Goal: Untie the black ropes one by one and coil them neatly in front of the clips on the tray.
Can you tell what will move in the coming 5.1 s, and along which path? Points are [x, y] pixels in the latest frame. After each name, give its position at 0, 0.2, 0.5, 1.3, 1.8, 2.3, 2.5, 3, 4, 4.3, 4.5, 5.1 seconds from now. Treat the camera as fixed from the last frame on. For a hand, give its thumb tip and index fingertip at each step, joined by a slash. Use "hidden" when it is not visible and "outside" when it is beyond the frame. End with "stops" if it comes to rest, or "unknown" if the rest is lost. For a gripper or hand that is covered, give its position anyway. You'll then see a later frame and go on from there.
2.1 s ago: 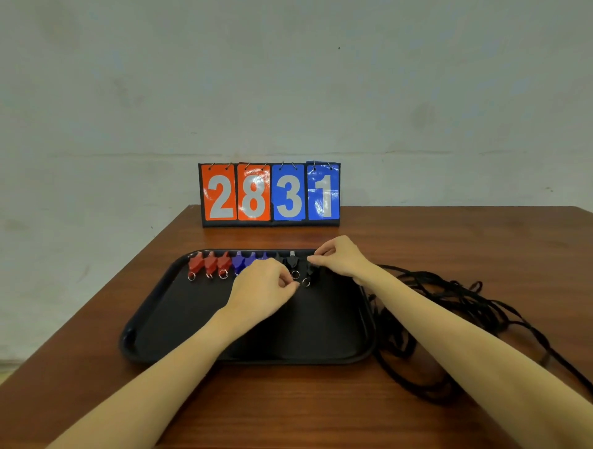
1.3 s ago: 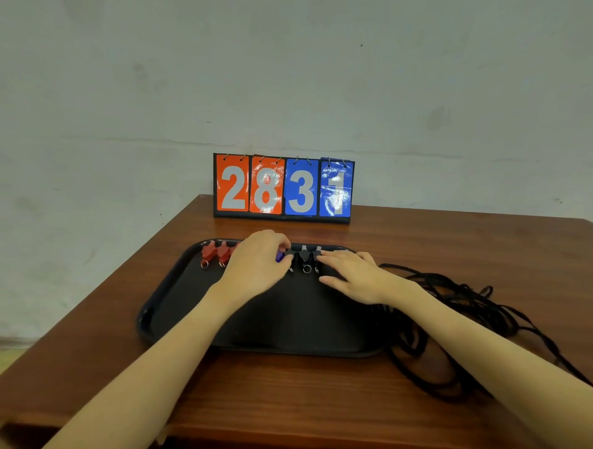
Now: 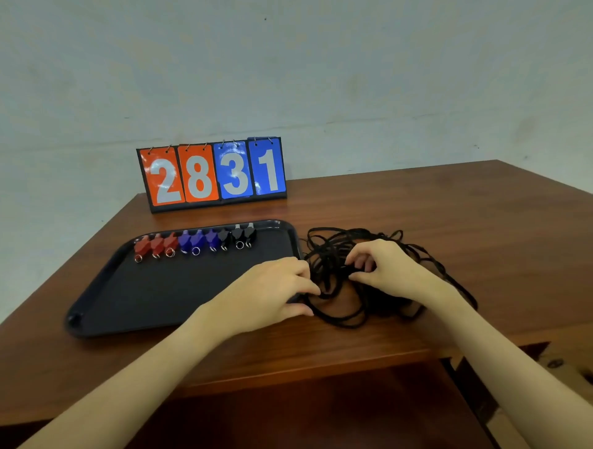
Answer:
black lanyard rope: hidden hidden [371, 230] [332, 213] [363, 202] [356, 214] [349, 213] [326, 183] [201, 237] [199, 254] [199, 259] [207, 258]
tangled bundle of black ropes: [371, 278] [372, 278] [377, 263] [355, 258] stops
left hand: [318, 310]/[327, 286] [326, 300]/[332, 295] [337, 272]/[338, 272] [304, 203]/[301, 197] [326, 231]/[326, 235] [299, 192]/[301, 195] [302, 194]/[309, 206] [208, 171]/[216, 174] [110, 235]/[105, 233] [123, 258]/[119, 255] [125, 262]/[121, 259] [120, 230]/[114, 226]
right hand: [347, 276]/[342, 261] [339, 275]/[341, 268] [353, 215]/[356, 219] [315, 190]/[311, 188] [351, 169]/[350, 171] [325, 191]/[319, 190] [315, 200]/[319, 193] [342, 180]/[339, 200] [281, 233]/[287, 237] [281, 244]/[286, 246] [281, 250]/[286, 251] [302, 214]/[310, 220]

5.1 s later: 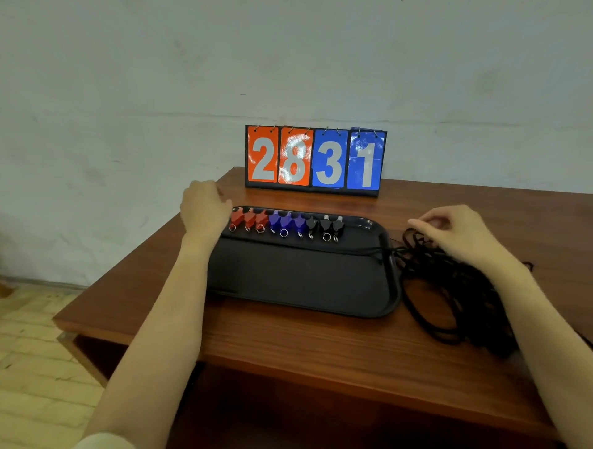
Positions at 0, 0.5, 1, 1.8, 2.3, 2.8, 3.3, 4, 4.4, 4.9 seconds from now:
black lanyard rope: hidden hidden hidden hidden [478, 256] [493, 257] [490, 259] [491, 255] [495, 248] [455, 207]
tangled bundle of black ropes: [459, 287] [471, 295] [488, 293] [484, 299] [496, 291] [500, 292] [509, 293] [523, 297] [531, 301] [531, 301]
left hand: [225, 199]/[220, 194] [314, 217]/[315, 202] [386, 228]/[387, 222] [395, 239]/[399, 233] [422, 239]/[425, 229] [441, 284]/[439, 274] [428, 255]/[432, 251] [434, 268]/[433, 266] [424, 221]/[419, 191] [372, 188]/[380, 193]
right hand: [407, 221]/[412, 228] [426, 269]/[427, 264] [468, 252]/[469, 252] [437, 246]/[435, 248] [450, 231]/[450, 232] [499, 218]/[491, 217] [452, 226]/[443, 227] [459, 225]/[457, 227] [447, 214]/[443, 214] [451, 206]/[444, 216]

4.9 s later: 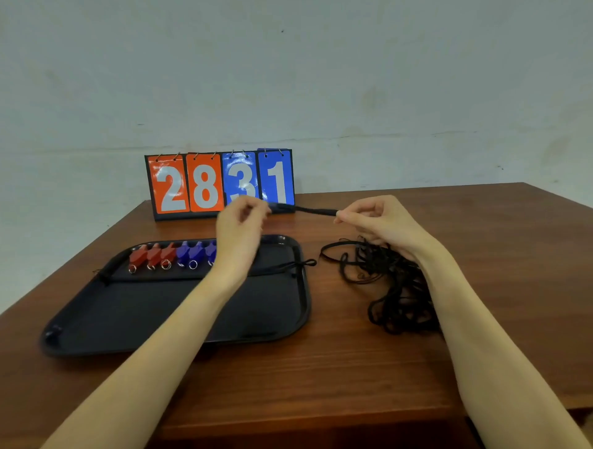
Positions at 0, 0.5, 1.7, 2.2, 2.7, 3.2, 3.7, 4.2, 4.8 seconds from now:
black lanyard rope: [334, 213] [255, 213] [200, 283] stops
black lanyard rope: hidden hidden hidden hidden hidden hidden [380, 265] [367, 260] [347, 238]
left hand: [265, 205]/[272, 209] [146, 195]/[149, 193] [100, 274]/[96, 273] [103, 274]/[72, 260] [177, 229]/[171, 216] [306, 240]/[305, 230] [312, 248]/[315, 245] [323, 251]/[327, 236] [279, 214]/[285, 216]
right hand: [338, 212]/[337, 222] [329, 213]/[322, 229] [287, 260]/[288, 259] [286, 262]/[288, 258] [325, 235]/[330, 235] [369, 268]/[361, 266] [351, 251]/[353, 255] [332, 241]/[338, 233] [343, 242]/[346, 252]

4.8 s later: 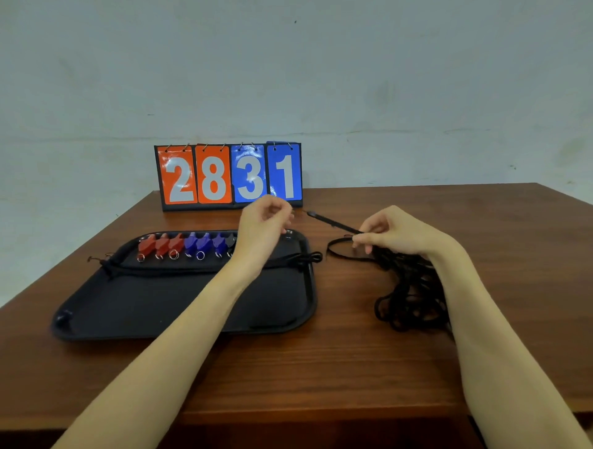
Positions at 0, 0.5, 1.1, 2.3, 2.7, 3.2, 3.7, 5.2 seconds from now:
black lanyard rope: [357, 232] [339, 198] [279, 212] [201, 282] [202, 283] [207, 279] stops
black lanyard rope: hidden hidden hidden hidden hidden hidden [386, 259] [366, 201]
left hand: [288, 207]/[293, 209] [227, 185]/[230, 185] [167, 184]/[138, 181] [111, 264]/[98, 239] [112, 269]/[104, 243] [196, 240]/[189, 223] [300, 215]/[299, 205] [248, 180]/[252, 182]
right hand: [351, 237]/[353, 247] [388, 186]/[393, 220] [354, 202]/[364, 226] [289, 262]/[287, 260] [287, 263]/[285, 262] [348, 214]/[343, 213] [366, 232]/[380, 237] [382, 179]/[413, 209]

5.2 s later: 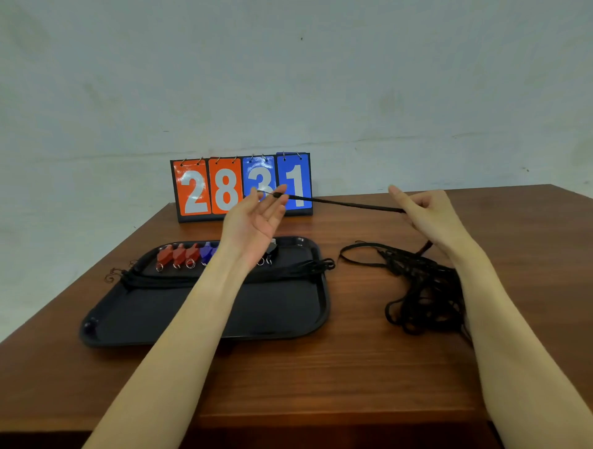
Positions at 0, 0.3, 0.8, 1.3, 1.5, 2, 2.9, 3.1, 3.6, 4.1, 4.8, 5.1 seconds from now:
black lanyard rope: [375, 207] [338, 208] [269, 217] [222, 273] [222, 283] [223, 286] [218, 289] stops
black lanyard rope: hidden hidden hidden hidden hidden hidden hidden hidden [404, 263] [404, 269] [390, 266] [369, 222]
left hand: [260, 191]/[264, 192] [223, 191]/[225, 192] [161, 196]/[157, 193] [125, 266]/[124, 263] [128, 281]/[130, 279] [127, 281]/[133, 274] [312, 228]/[309, 213] [336, 234]/[333, 220] [330, 243]/[330, 233] [330, 243]/[330, 234] [344, 234]/[344, 241] [306, 212]/[310, 218]
right hand: [391, 185]/[422, 214] [389, 192]/[422, 218] [352, 218]/[349, 227] [305, 262]/[308, 263] [301, 271]/[302, 272] [298, 276]/[298, 273] [392, 245]/[394, 242] [386, 243]/[388, 238] [387, 237]/[384, 237] [386, 249]/[399, 250] [359, 237]/[360, 238] [365, 216]/[369, 235]

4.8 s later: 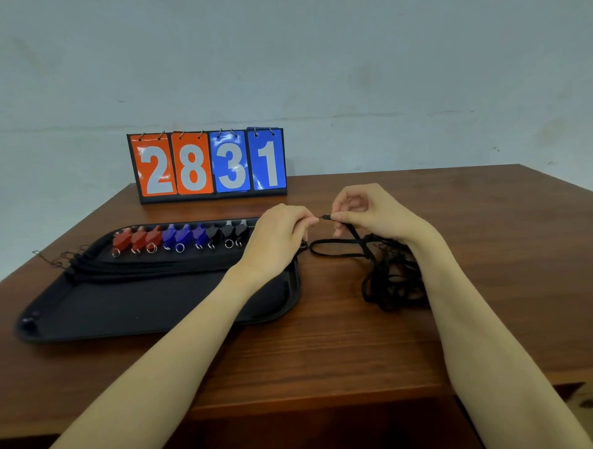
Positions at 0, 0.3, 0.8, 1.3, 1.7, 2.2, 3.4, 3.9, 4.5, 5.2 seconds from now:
black lanyard rope: [363, 245] [342, 200] [331, 184] [293, 183] [229, 213] [181, 274] [186, 278] stops
black lanyard rope: hidden hidden hidden hidden hidden hidden hidden [408, 258] [409, 236] [399, 232]
tangled bundle of black ropes: [397, 276] [397, 276] [397, 276] [397, 276] [397, 276] [397, 276] [397, 276] [419, 278] [394, 250] [397, 249]
left hand: [316, 213]/[317, 221] [275, 190]/[280, 196] [205, 178]/[213, 169] [156, 170]/[157, 176] [93, 195]/[98, 197] [69, 270]/[51, 266] [202, 217]/[181, 191] [389, 291]/[382, 277] [334, 240]/[337, 243] [352, 224]/[344, 201]
right hand: [332, 216]/[333, 217] [338, 194]/[342, 214] [359, 175]/[398, 196] [368, 172]/[382, 194] [322, 208]/[328, 224] [270, 252]/[278, 255] [336, 213]/[343, 211] [389, 251]/[391, 244] [386, 200]/[388, 198] [348, 199]/[351, 192]

